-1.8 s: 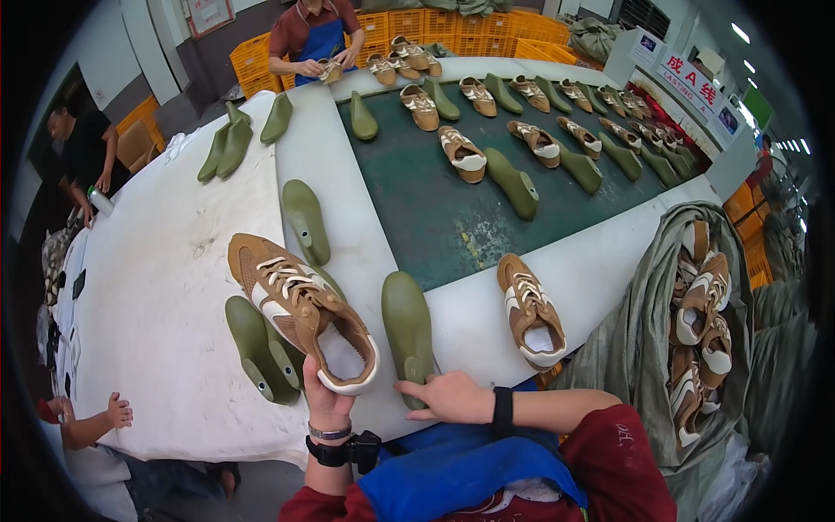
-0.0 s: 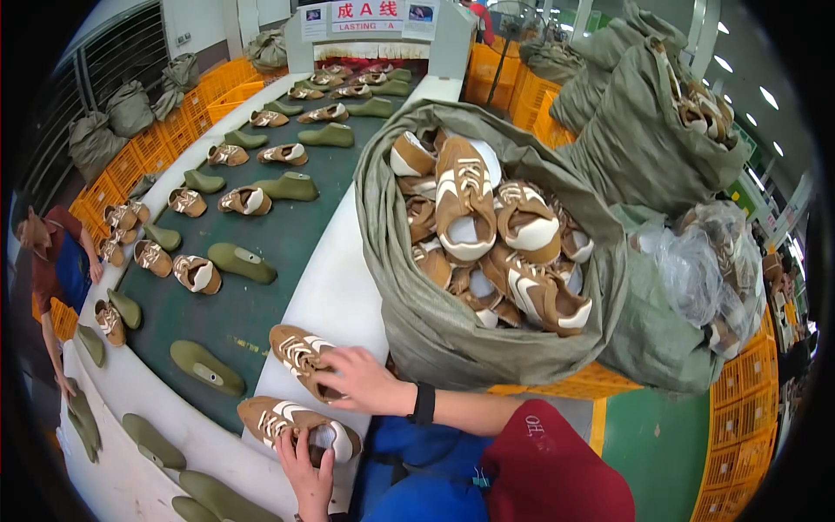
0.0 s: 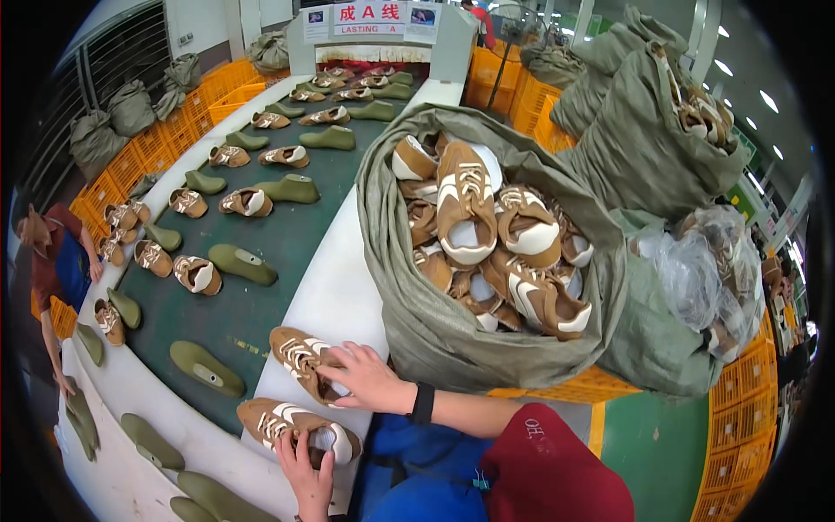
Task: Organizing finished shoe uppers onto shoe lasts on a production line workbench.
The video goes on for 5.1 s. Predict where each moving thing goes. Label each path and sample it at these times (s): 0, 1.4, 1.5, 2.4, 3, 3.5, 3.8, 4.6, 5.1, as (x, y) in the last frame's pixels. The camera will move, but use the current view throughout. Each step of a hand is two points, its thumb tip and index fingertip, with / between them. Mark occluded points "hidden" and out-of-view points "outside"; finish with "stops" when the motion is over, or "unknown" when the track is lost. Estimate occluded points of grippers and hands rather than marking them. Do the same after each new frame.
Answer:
brown shoe upper with white stripes: (298, 431) (276, 449) (275, 449) (274, 457) (274, 455) (276, 458) (272, 457) (279, 453) (275, 445)
brown shoe upper with white stripes: (311, 364) (300, 400) (302, 396) (297, 402) (297, 400) (303, 395) (274, 370) (172, 330) (172, 330)
left hand: (331, 459)/(304, 437) (332, 466)/(298, 460) (334, 469)/(293, 461) (337, 477)/(300, 476) (335, 476)/(300, 474) (340, 479)/(305, 478) (336, 484)/(301, 483) (343, 484)/(307, 481) (339, 477)/(300, 473)
right hand: (339, 395)/(324, 365) (346, 432)/(333, 413) (348, 430)/(332, 410) (348, 441)/(314, 420) (345, 440)/(310, 416) (354, 421)/(332, 411) (318, 407)/(307, 394) (221, 417)/(213, 413) (341, 470)/(315, 462)

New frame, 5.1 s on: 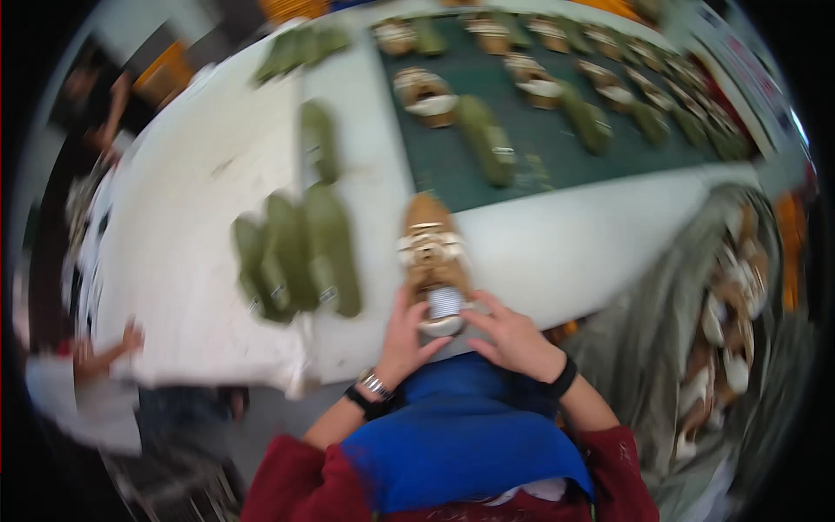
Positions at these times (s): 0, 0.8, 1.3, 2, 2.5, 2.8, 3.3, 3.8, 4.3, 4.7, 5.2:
brown shoe upper with white stripes: (433, 264) (434, 260) (432, 260) (455, 273) (455, 308) (455, 308) (496, 285) stops
brown shoe upper with white stripes: hidden (647, 336) (680, 331) (756, 293) (531, 299) (491, 267) (517, 244) (519, 258) stops
brown shoe upper with white stripes: hidden (701, 401) (701, 401) (701, 401) (701, 401) (701, 401) (701, 401) (749, 389) (760, 330) (762, 343) (762, 343)
brown shoe upper with white stripes: hidden hidden hidden hidden hidden hidden (719, 356) (719, 356) (719, 356) (687, 349) (736, 378)
left hand: (444, 339)/(423, 303) (419, 320)/(414, 289) (418, 320)/(413, 290) (433, 308)/(433, 264) (546, 251)/(530, 218) (428, 183)/(429, 172) (460, 300)/(467, 265) (454, 307)/(467, 271) stops
right hand: (472, 344)/(464, 316) (652, 366)/(658, 354) (697, 334)/(696, 332) (770, 337)/(767, 329) (604, 320)/(577, 308) (569, 317)/(574, 275) (554, 326)/(558, 308) (729, 419)/(748, 414) (734, 339)/(748, 324) (678, 362)/(686, 356) (746, 384)/(743, 375)

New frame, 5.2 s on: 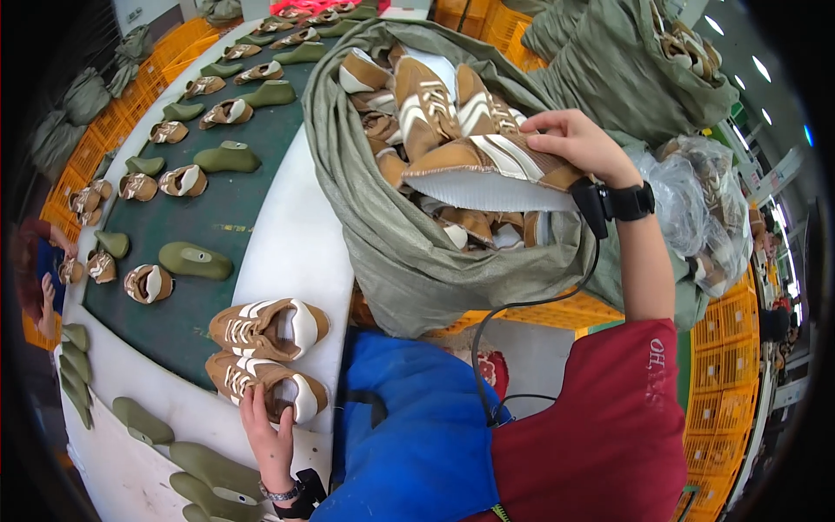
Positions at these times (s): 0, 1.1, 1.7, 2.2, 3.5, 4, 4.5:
brown shoe upper with white stripes: (266, 385) (256, 406) (259, 404) (256, 401) (235, 433) (249, 415) (253, 404)
brown shoe upper with white stripes: (493, 170) (281, 300) stops
brown shoe upper with white stripes: hidden hidden hidden hidden (207, 263) (511, 59) (519, 179)
left hand: (287, 414)/(260, 387) (295, 425)/(265, 401) (292, 427)/(268, 403) (293, 426)/(268, 403) (255, 417)/(211, 391) (270, 408)/(243, 383) (276, 415)/(252, 391)
right hand: (532, 140)/(524, 137) (329, 275)/(300, 268) (397, 230)/(374, 219) (405, 192)/(382, 177) (388, 190)/(382, 109) (560, 105)/(572, 93) (534, 247)/(537, 238)

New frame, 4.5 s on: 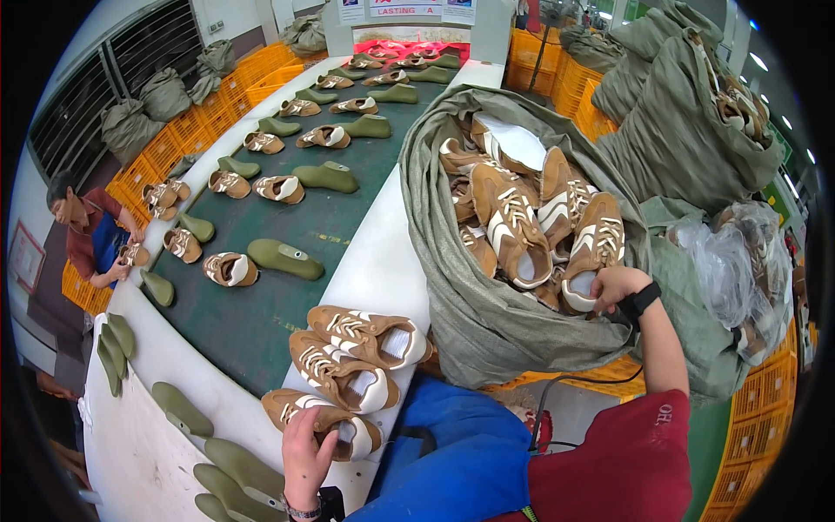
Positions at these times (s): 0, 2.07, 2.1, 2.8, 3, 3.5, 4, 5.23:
brown shoe upper with white stripes: (322, 423) hidden hidden (304, 424) stops
green shoe last: (181, 408) (181, 408) (181, 408) (181, 408) (181, 408) (181, 408) (181, 408) (206, 337)
green shoe last: (245, 471) (245, 471) (245, 471) (245, 471) (245, 471) (245, 471) (258, 468) (270, 465)
brown shoe upper with white stripes: hidden (292, 432) (289, 433) (293, 467) (319, 438) (365, 333) (361, 346) (358, 326)
left hand: (336, 436)/(318, 410) (244, 458)/(245, 421) (248, 463)/(244, 424) (215, 481)/(236, 433) (247, 449)/(250, 437) (253, 481)/(230, 478) (267, 479)/(245, 474) (334, 507)/(304, 503)
right hand: (598, 313)/(601, 305) (249, 440)/(221, 435) (241, 438)/(215, 433) (379, 498)/(363, 488) (376, 490)/(366, 465) (401, 387)/(394, 365) (342, 377)/(331, 361) (211, 346)/(199, 332)

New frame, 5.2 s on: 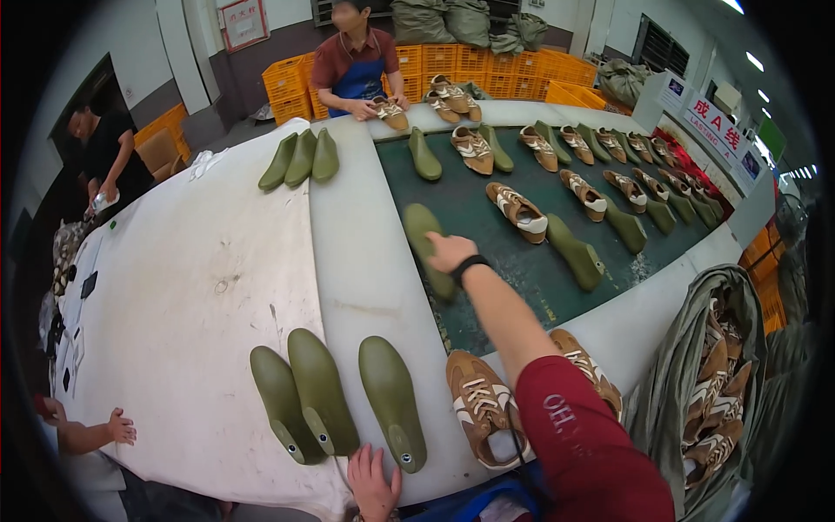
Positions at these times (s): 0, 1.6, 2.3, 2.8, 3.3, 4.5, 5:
green shoe last: (428, 248) (488, 272) (490, 271) (493, 271) hidden (534, 301) (534, 301)
right hand: (430, 260)/(428, 239) (499, 291)/(495, 253) (505, 288)/(499, 251) (507, 288)/(502, 251) unknown

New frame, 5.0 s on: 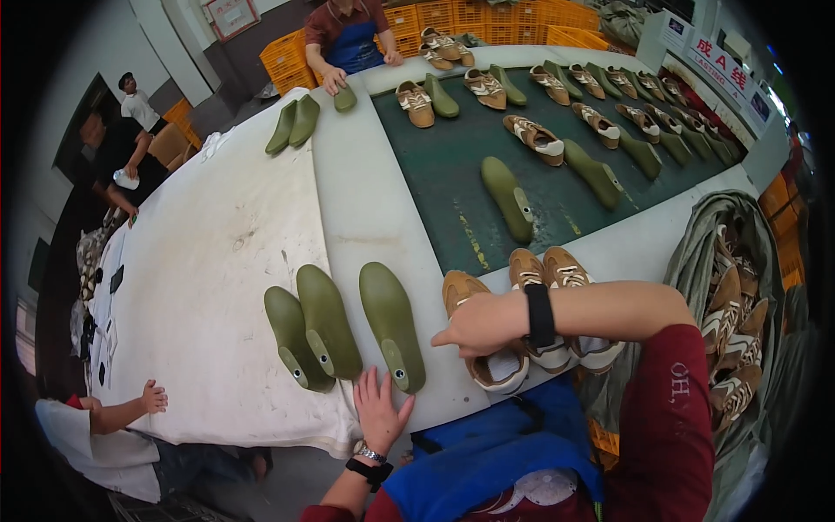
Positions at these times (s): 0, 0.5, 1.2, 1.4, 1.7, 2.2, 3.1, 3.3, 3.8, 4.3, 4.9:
brown shoe upper with white stripes: (480, 329) (480, 329) (486, 335) (483, 333) (475, 181) (453, 166) stops
left hand: (411, 400)/(388, 376) (407, 403)/(386, 380) (412, 401)/(388, 379) (413, 401)/(390, 379) (408, 400)/(384, 378) (405, 414)/(382, 390) (391, 396)/(378, 370) (360, 369)/(352, 341) (271, 361)/(251, 352) (270, 372)/(248, 370) (270, 373)/(248, 371)
right hand: (466, 352)/(439, 339) (415, 405)/(388, 394) (521, 402)/(502, 383) (517, 368)/(506, 364) (509, 163)/(499, 166) (462, 193)/(457, 181) (659, 382)/(642, 334) (572, 425)/(562, 414) (490, 382)/(475, 371) (486, 386)/(474, 370) (480, 382)/(472, 367)

